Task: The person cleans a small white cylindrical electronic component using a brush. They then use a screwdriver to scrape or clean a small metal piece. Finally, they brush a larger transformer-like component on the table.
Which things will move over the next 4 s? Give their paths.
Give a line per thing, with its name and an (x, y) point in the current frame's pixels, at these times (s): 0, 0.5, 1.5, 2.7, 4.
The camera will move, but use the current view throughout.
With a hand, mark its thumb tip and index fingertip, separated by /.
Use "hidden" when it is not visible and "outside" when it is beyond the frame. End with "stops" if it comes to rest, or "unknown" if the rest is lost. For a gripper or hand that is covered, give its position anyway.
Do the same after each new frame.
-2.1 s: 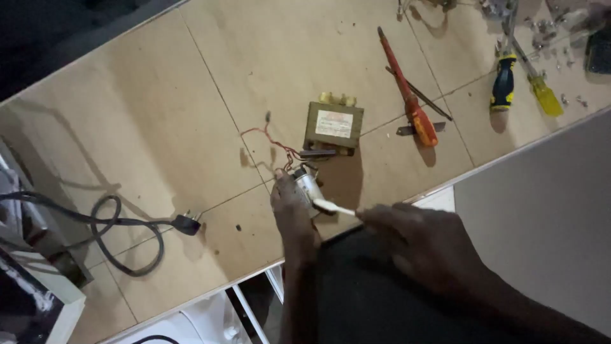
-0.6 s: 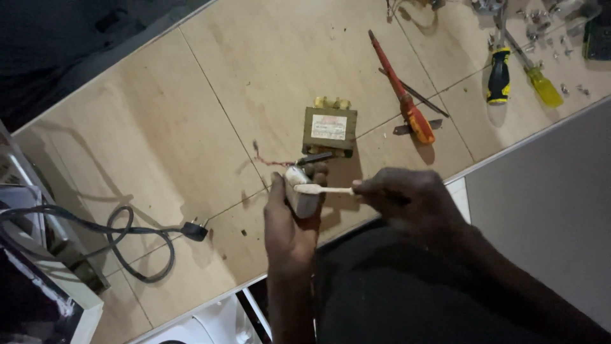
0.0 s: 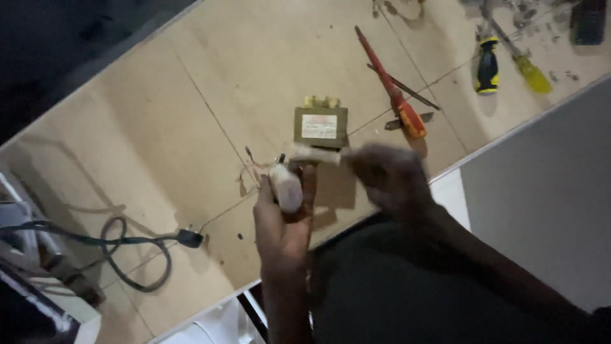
silver-white cylindrical capacitor with red wires: (286, 187) (274, 201) (319, 107) (325, 118) (327, 124)
white and green toothbrush: (342, 158) (355, 186) (401, 131) (406, 90) (379, 143)
left hand: (265, 173)/(285, 162) (253, 202)/(259, 187) (320, 98)/(301, 94) (327, 145)/(301, 112) (386, 144)/(396, 143)
right hand: (352, 174)/(347, 165) (361, 189)/(358, 182) (409, 136)/(402, 125) (415, 101)/(413, 93) (424, 126)/(423, 118)

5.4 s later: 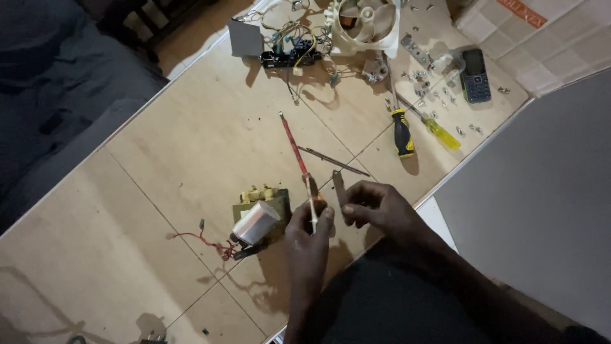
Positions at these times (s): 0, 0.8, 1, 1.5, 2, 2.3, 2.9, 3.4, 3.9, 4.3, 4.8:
white and green toothbrush: (314, 222) (298, 223) (304, 217) (308, 204) (315, 193) (317, 197) (317, 198) (317, 202) (316, 206) (315, 203) (332, 210)
flat metal knife blade: (340, 191) (310, 189) (313, 186) (315, 178) (322, 171) (325, 172) (326, 172) (326, 174) (326, 178) (324, 174) (333, 177)
thin dark metal needle file: (336, 162) (326, 159) (326, 159) (357, 151) (351, 166) (351, 161) (352, 164) (358, 148) (355, 149) (354, 168) (344, 157)
left hand: (328, 210)/(328, 204) (316, 196)/(317, 191) (319, 191)/(323, 189) (320, 182)/(321, 176) (331, 162)/(334, 170) (334, 173)/(335, 171) (335, 174)/(336, 171) (334, 179)/(335, 172) (335, 181)/(332, 175) (329, 178)/(323, 172) (337, 181)/(344, 179)
right hand: (343, 211)/(342, 209) (344, 168)/(346, 160) (343, 170)/(346, 166) (365, 152)/(363, 152) (360, 166)/(354, 164) (363, 161)/(357, 159) (360, 164)/(356, 167) (369, 148)/(366, 151) (365, 150)/(364, 149) (364, 169)/(363, 167) (353, 157)/(350, 159)

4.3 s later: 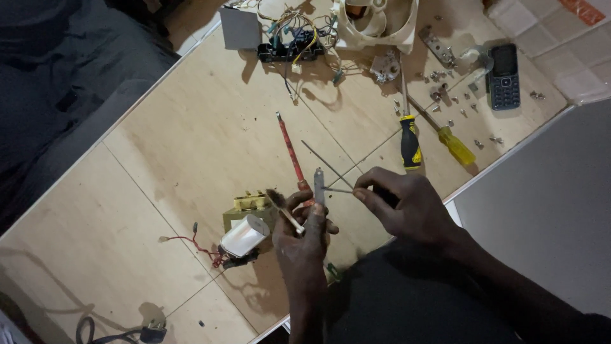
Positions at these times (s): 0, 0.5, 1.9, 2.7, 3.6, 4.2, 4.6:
white and green toothbrush: (300, 230) (318, 238) (297, 231) (293, 239) (298, 239) (286, 241) (282, 247)
flat metal knife blade: (319, 187) (328, 191) (315, 189) (313, 196) (323, 197) (310, 198) (306, 201)
thin dark metal needle file: (347, 191) (337, 179) (337, 185) (339, 167) (335, 148) (326, 186) (327, 197)
left hand: (317, 205)/(313, 195) (325, 208)/(335, 204) (316, 206)/(321, 215) (312, 215)/(315, 223) (317, 213)/(323, 227) (305, 216)/(310, 229) (298, 221)/(304, 239)
right hand: (356, 196)/(357, 192) (345, 183)/(343, 182) (342, 188)/(343, 184) (344, 168)/(347, 170) (333, 177)/(325, 168) (332, 189)/(344, 207) (327, 202)/(330, 217)

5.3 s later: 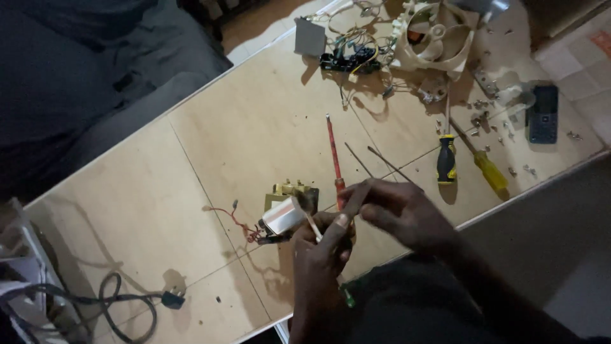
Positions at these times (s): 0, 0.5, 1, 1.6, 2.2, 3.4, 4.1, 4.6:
white and green toothbrush: (319, 238) (280, 271) (258, 283) (264, 282) (275, 283) (273, 264) (280, 267) (280, 265)
flat metal knife blade: (356, 201) (355, 206) (302, 260) (288, 216) (304, 223) (293, 240) (294, 243) (293, 247)
left hand: (346, 215)/(349, 231) (273, 249)/(312, 224) (261, 285)/(273, 242) (261, 262)/(264, 218) (277, 254)/(285, 215) (274, 263)/(291, 230) (285, 270)/(290, 239) (280, 269)/(292, 239)
right hand: (359, 212)/(342, 201) (348, 221)/(345, 218) (309, 269)/(315, 260) (268, 227)/(273, 232) (282, 234)/(282, 230) (293, 242)/(294, 246) (294, 244)/(296, 241) (293, 251)/(295, 251)

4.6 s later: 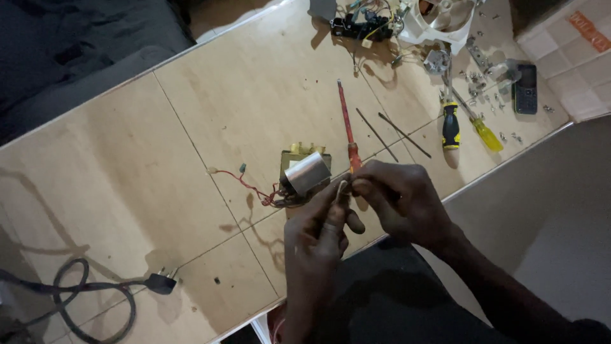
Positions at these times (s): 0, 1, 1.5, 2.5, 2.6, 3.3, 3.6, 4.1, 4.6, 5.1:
white and green toothbrush: (339, 201) (343, 204) (339, 202) (345, 196) (345, 195) (348, 195) (345, 232) (353, 244) (349, 243) (355, 237)
flat metal knife blade: (351, 182) (352, 182) (351, 186) (357, 180) (354, 190) (360, 182) (357, 177) (365, 177) (360, 173) (366, 168)
left hand: (342, 203)/(349, 174) (350, 197)/(357, 176) (346, 198)/(354, 182) (348, 199)/(356, 172) (347, 199)/(356, 176) (352, 196)/(363, 175) (351, 197)/(361, 176) (353, 193)/(367, 170) stops
right hand: (355, 184)/(351, 189) (360, 181)/(361, 189) (354, 193)/(355, 197) (361, 182)/(359, 183) (354, 194)/(353, 197) (366, 175)/(370, 197) (361, 181)/(360, 188) (370, 178)/(370, 198) (366, 178)/(370, 186) (376, 164)/(375, 180)

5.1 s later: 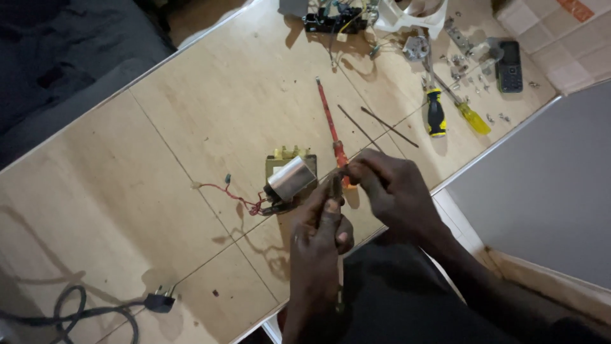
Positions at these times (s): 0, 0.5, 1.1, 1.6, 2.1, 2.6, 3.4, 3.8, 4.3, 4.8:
white and green toothbrush: (338, 244) (336, 239) (328, 193) (326, 194) (330, 197) (327, 200) (321, 232) (333, 244) (337, 247) (339, 248)
flat metal knife blade: (344, 171) (341, 191) (336, 196) (335, 194) (337, 176) (336, 177) (325, 196) (336, 179) (346, 189) (350, 186)
left hand: (333, 198)/(344, 172) (335, 196)/(339, 172) (331, 203)/(332, 167) (331, 203)/(332, 173) (335, 203)/(335, 173) (330, 205)/(328, 171) (322, 201)/(327, 170) (336, 195)/(344, 171) (334, 191)/(343, 166) (335, 202)/(354, 182)
right hand: (352, 166)/(354, 183) (342, 196)/(352, 213) (337, 204)/(341, 211) (338, 199)/(347, 208) (342, 176)/(345, 184) (344, 175)/(342, 174) (328, 204)/(333, 209) (340, 185)/(344, 189) (350, 186)/(356, 205) (358, 178)/(342, 190)

